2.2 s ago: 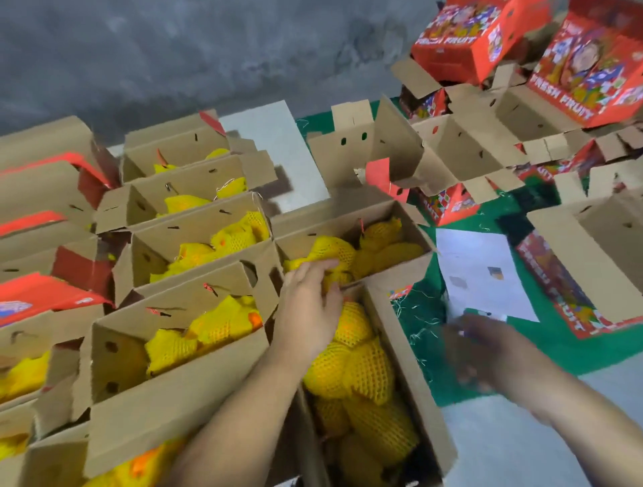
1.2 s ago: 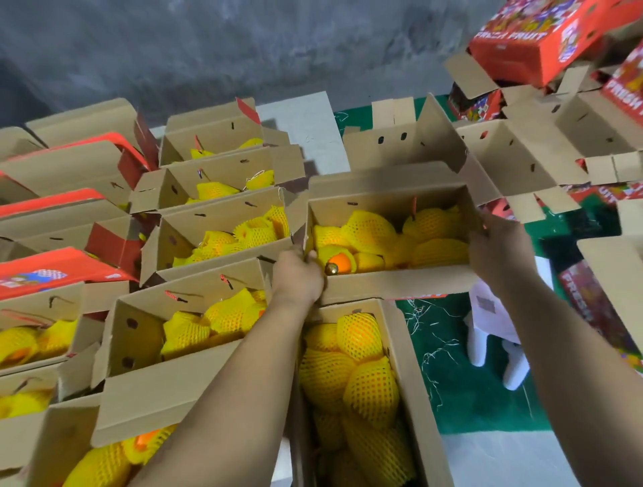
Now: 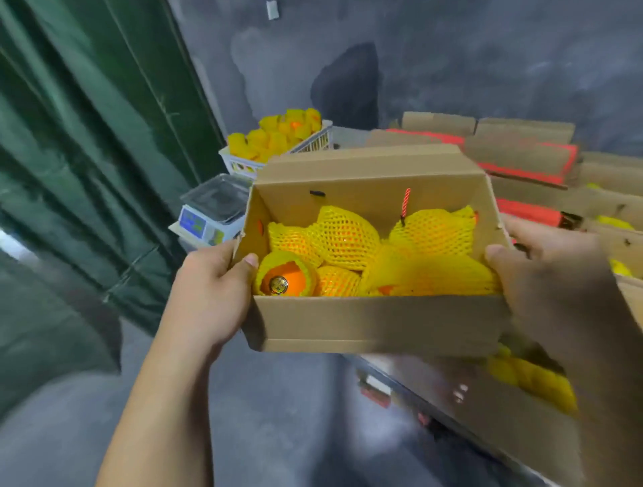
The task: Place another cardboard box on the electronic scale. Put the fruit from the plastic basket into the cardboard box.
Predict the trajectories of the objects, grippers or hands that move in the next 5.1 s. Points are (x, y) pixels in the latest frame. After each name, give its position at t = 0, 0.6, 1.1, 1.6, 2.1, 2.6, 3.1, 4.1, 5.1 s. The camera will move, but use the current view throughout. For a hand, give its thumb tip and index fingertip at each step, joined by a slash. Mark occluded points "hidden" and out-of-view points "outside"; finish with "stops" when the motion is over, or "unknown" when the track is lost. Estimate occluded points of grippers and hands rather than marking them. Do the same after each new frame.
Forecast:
open cardboard fruit box: (372, 251) (211, 191) (205, 166) (212, 175) (205, 168) (211, 170) stops
fruit in yellow foam net: hidden hidden hidden (264, 149) (264, 149) (264, 149) (264, 149) (264, 149) (282, 172)
left hand: (254, 250)/(257, 269) (136, 184)/(146, 184) (156, 155)/(161, 156) (181, 150)/(174, 160) (166, 148)/(174, 145) (145, 158)/(153, 156) (149, 162)/(156, 160) (152, 152)/(156, 153) (223, 142)/(223, 153)
right hand: (493, 247)/(488, 248) (260, 172)/(266, 175) (231, 158)/(219, 152) (222, 168)/(214, 160) (183, 164)/(192, 156) (153, 173)/(156, 166) (153, 179)/(158, 173) (162, 171)/(164, 164) (275, 164)/(277, 159)

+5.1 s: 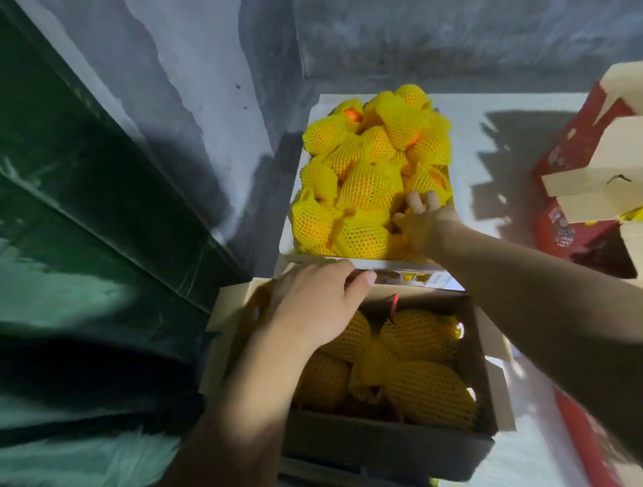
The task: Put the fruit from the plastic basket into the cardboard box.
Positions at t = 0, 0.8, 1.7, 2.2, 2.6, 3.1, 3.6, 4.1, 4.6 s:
fruit in yellow foam net: (410, 241) (345, 376) stops
fruit in yellow foam net: (362, 239) (362, 239) (362, 239) (362, 239) (362, 239) (348, 224) (358, 209) (339, 237) (294, 346)
left hand: (370, 271)/(354, 289) (254, 370)/(271, 352) outside/(196, 465) (188, 456)/(213, 435) (288, 339)/(307, 320) (339, 252)/(339, 251) (341, 253)/(332, 225) (323, 288)/(299, 222) (216, 412)/(232, 366)
right hand: (408, 237)/(394, 220) (330, 464)/(333, 338) outside/(260, 471) outside/(267, 428) (333, 370)/(314, 320) (342, 246)/(361, 216) (342, 212)/(363, 187) (290, 266)/(308, 246) (241, 419)/(280, 339)

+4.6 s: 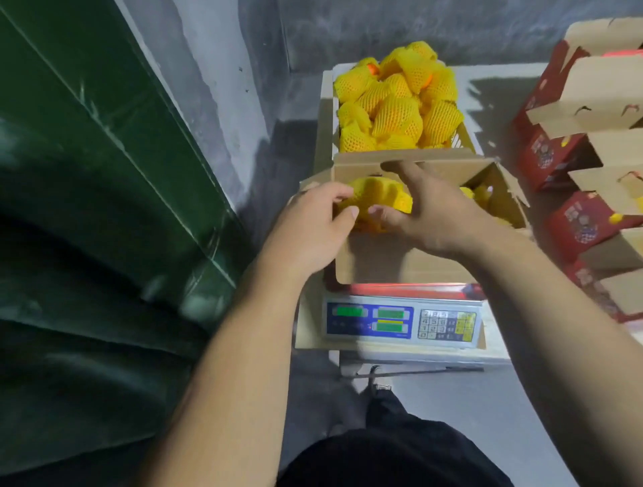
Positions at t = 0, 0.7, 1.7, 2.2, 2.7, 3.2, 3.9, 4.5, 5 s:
fruit in yellow foam net: (377, 199) (389, 192) stops
fruit in yellow foam net: (356, 141) (356, 141) (356, 141) (356, 137) (356, 128) (378, 133) (363, 171) (409, 186) (397, 199)
left hand: (353, 206)/(353, 187) (360, 236)/(367, 217) (392, 160)/(399, 148) (383, 139)/(373, 140) (382, 142)/(373, 140) (379, 101)/(370, 124) (387, 184)/(346, 149) (399, 220)/(381, 149) (393, 190)/(382, 172)
right hand: (370, 211)/(384, 168) (400, 249)/(395, 206) (404, 177)/(397, 145) (368, 133)/(366, 119) (357, 147)/(367, 116) (402, 133)/(406, 94) (414, 157)/(404, 159) (378, 191)/(412, 156) (370, 231)/(408, 159)

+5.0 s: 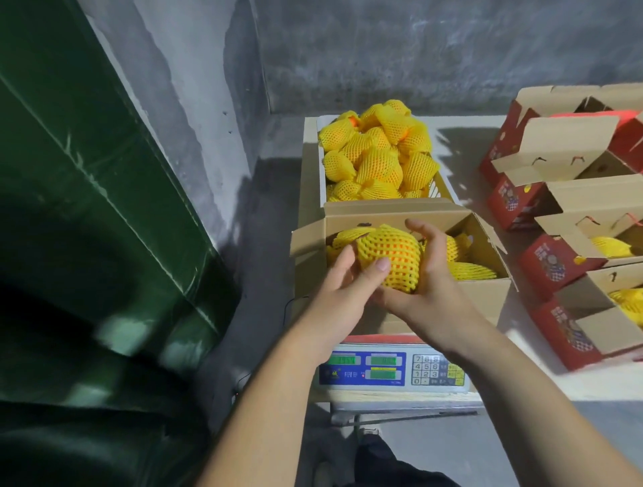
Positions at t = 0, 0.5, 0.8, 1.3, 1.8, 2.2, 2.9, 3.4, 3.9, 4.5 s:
fruit in yellow foam net: (349, 240) (349, 240) (349, 240) (370, 241) (374, 162) (355, 188) (339, 190) stops
fruit in yellow foam net: (388, 258) (401, 252) (445, 230) (429, 197) (439, 187) (400, 229) (371, 249) (366, 241) stops
left hand: (389, 259)/(374, 235) (383, 245)/(375, 240) (370, 239)/(375, 227) (364, 270)/(376, 231) (392, 168)/(364, 150) (357, 176)/(345, 164) (360, 254)/(363, 238) (339, 270)/(346, 256) (344, 253)/(349, 243) (336, 252)/(333, 241)
right hand: (367, 295)/(399, 226) (393, 282)/(405, 225) (427, 240)/(453, 202) (422, 196)/(436, 167) (434, 187)/(449, 153) (410, 243)/(403, 186) (370, 278)/(364, 223) (385, 289)/(377, 247) (402, 276)/(394, 241) (483, 257)/(472, 250)

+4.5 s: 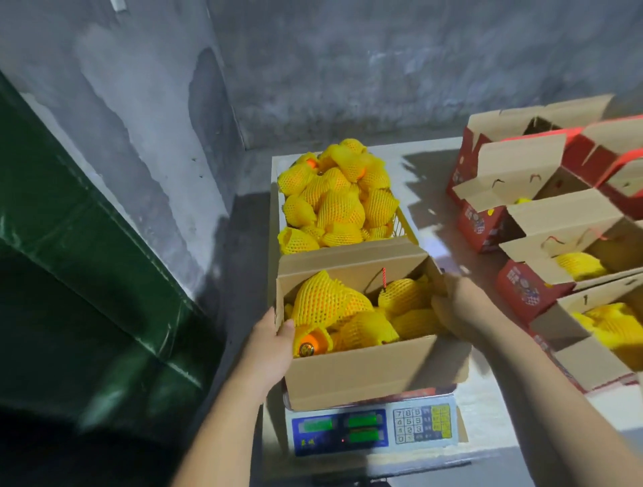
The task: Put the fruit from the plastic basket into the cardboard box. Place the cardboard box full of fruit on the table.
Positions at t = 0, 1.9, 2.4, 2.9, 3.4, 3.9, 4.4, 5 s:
open cardboard fruit box: (370, 323) outside outside outside outside outside outside outside
left hand: (290, 316)/(288, 302) outside unknown
right hand: (444, 302)/(434, 295) outside unknown

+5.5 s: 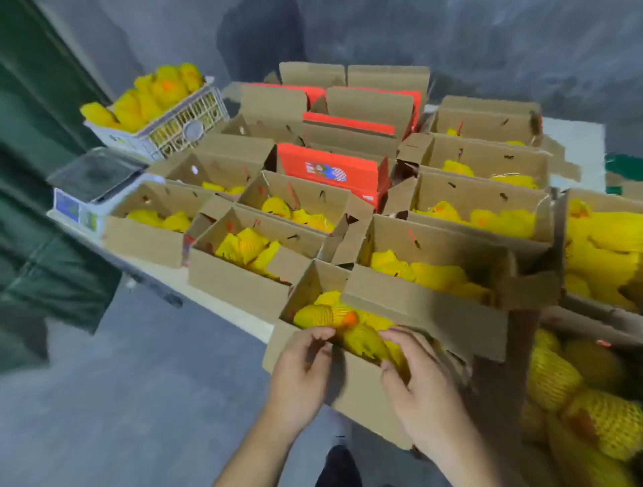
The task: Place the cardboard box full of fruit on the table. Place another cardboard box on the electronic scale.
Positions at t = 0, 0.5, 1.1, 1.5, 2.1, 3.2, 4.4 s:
open cardboard fruit box: (357, 346) (359, 333) (351, 377) (301, 429) (271, 430) (268, 477) outside
left hand: (325, 348)/(334, 336) (301, 311)/(301, 289) (282, 338)/(280, 285) (220, 379)/(243, 354) (208, 358)/(227, 340) (196, 406)/(214, 371) outside
right hand: (386, 369)/(380, 337) (406, 365)/(425, 354) (419, 406)/(414, 406) (391, 448)/(376, 453) outside/(342, 481) outside (22, 284)/(5, 261)

